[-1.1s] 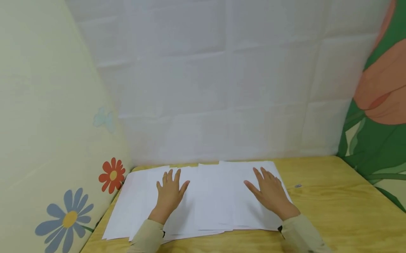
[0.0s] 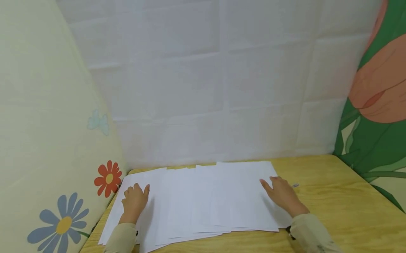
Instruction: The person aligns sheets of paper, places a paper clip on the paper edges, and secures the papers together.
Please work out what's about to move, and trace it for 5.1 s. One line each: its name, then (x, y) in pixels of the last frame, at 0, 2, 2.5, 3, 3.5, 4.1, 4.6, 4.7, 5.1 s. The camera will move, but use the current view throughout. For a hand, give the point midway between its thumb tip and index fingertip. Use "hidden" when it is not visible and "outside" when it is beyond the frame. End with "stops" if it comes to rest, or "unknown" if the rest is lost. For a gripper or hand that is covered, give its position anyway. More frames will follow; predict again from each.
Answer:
left hand: (141, 190) (122, 203) (120, 203) (118, 202) (118, 201) (121, 200) (123, 198) (123, 197) (126, 197)

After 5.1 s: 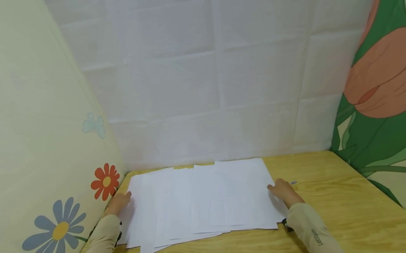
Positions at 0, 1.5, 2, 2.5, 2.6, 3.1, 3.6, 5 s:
stack of white paper sheets: (201, 200) (205, 200) (207, 200) (208, 200) (209, 200) (209, 199) stops
right hand: (277, 189) (273, 188) (273, 189) (272, 189) (272, 190) (271, 190) (269, 190) (265, 190)

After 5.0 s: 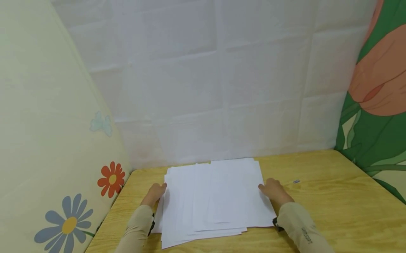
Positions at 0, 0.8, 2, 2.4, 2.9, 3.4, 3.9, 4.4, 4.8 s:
left hand: (162, 187) (168, 185) (168, 190) (173, 190) (179, 189) (183, 189) (187, 188) (193, 190) (196, 189)
right hand: (267, 189) (267, 189) (265, 190) (259, 188) (256, 187) (252, 189) stops

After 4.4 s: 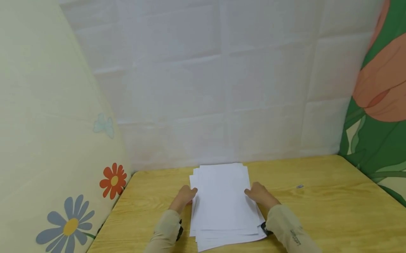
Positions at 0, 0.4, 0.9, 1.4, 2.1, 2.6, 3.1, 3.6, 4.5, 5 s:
stack of white paper sheets: (223, 202) (224, 202) (225, 202) (225, 203) (226, 200) (227, 191) (225, 173) (226, 164) (227, 166) (228, 172)
left hand: (195, 193) (198, 191) (198, 190) (201, 194) (204, 190) (204, 183) (201, 174) (202, 169) (204, 174) (201, 168)
right hand: (252, 195) (252, 194) (252, 195) (254, 196) (254, 197) (252, 183) (252, 163) (253, 164) (250, 168) (256, 155)

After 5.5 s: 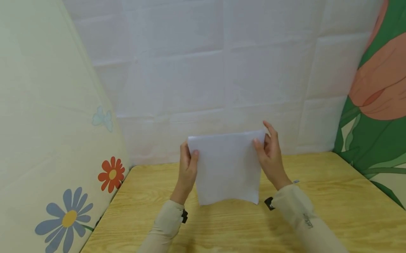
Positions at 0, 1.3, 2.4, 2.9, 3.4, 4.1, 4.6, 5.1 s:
stack of white paper sheets: (227, 169) (226, 165) (229, 169) (231, 180) (234, 188) (233, 195) (234, 199) (238, 200)
left hand: (196, 145) (200, 157) (201, 166) (202, 170) (204, 177) (203, 173) (201, 169) (204, 169)
right hand: (261, 132) (251, 157) (253, 159) (255, 167) (258, 174) (257, 180) (259, 185) (262, 187)

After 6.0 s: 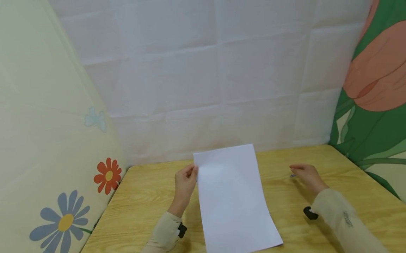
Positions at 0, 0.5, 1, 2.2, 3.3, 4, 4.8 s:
stack of white paper sheets: (233, 199) (234, 200) (236, 202) (237, 201) (238, 202) (239, 203) (242, 204)
small blue paper clip: (292, 176) hidden hidden hidden (277, 150) (253, 146) (227, 152)
left hand: (199, 168) (200, 168) (203, 170) (203, 169) (205, 170) (208, 170) (212, 169)

